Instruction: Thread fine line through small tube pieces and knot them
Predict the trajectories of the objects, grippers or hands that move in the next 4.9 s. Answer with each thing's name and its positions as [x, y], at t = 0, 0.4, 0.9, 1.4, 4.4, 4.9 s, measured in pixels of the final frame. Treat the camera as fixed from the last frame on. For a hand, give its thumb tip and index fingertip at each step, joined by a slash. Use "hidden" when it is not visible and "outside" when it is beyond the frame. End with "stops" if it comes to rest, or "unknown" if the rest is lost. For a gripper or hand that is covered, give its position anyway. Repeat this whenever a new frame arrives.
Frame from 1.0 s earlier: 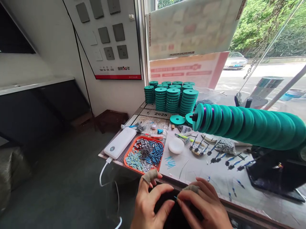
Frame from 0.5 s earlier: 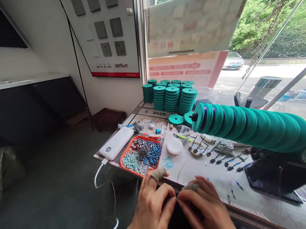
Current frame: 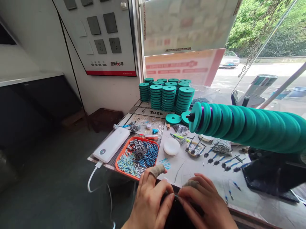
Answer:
right hand: [182, 194]/[180, 201] [183, 194]/[180, 201] [185, 192]/[181, 200] [188, 193]/[182, 199] [216, 197]/[216, 202] [225, 200]/[221, 209]

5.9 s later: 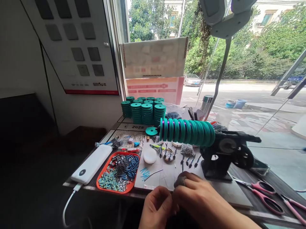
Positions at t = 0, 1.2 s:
left hand: [170, 196]/[171, 204] [174, 203]/[175, 201]

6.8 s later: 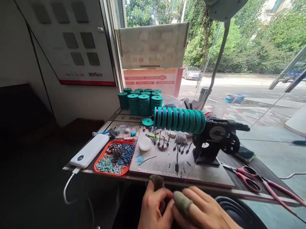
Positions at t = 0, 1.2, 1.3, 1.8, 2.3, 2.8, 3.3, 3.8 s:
left hand: [177, 198]/[178, 204] [170, 192]/[171, 199] [176, 200]/[172, 201] [181, 205]/[175, 204] [173, 198]/[175, 206] [160, 186]/[166, 183] [160, 189]/[164, 182] [178, 203]/[172, 198]
right hand: [181, 206]/[178, 216] [173, 171]/[168, 172] [196, 204]/[184, 203] [180, 203]/[179, 208] [175, 220]/outside [155, 169]/[158, 171] [153, 167]/[154, 168] [181, 195]/[177, 203]

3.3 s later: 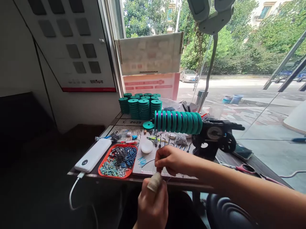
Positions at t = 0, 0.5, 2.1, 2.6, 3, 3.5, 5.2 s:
fine fishing line with dark beads: [179, 167] [180, 166] [175, 165] [175, 165] [178, 166] hidden [172, 166]
left hand: [164, 189]/[167, 182] [181, 201]/[175, 197] [171, 199]/[175, 202] [173, 196]/[170, 197] [176, 200]/[171, 199] [165, 192]/[172, 194] [165, 197]/[172, 202]
right hand: [156, 168]/[157, 168] [183, 194]/[180, 202] [173, 208]/[180, 225] [178, 188]/[170, 191] [182, 220]/[176, 220] [153, 174]/[153, 177] unknown

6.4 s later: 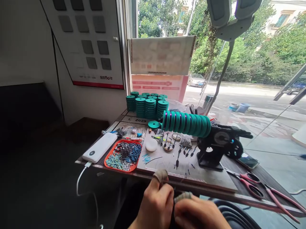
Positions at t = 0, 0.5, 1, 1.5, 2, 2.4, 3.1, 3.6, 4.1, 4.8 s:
left hand: [167, 189]/[174, 194] [163, 182]/[166, 179] [174, 192]/[170, 188] [178, 196]/[176, 198] unknown

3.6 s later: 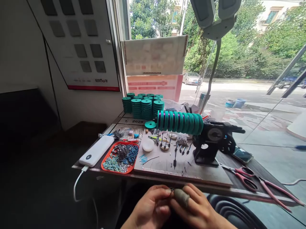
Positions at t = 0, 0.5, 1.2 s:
left hand: [172, 193]/[168, 189] [164, 191]/[170, 191] [172, 192]/[167, 188]
right hand: [180, 205]/[170, 203] [168, 193]/[168, 199] [184, 199]/[175, 200]

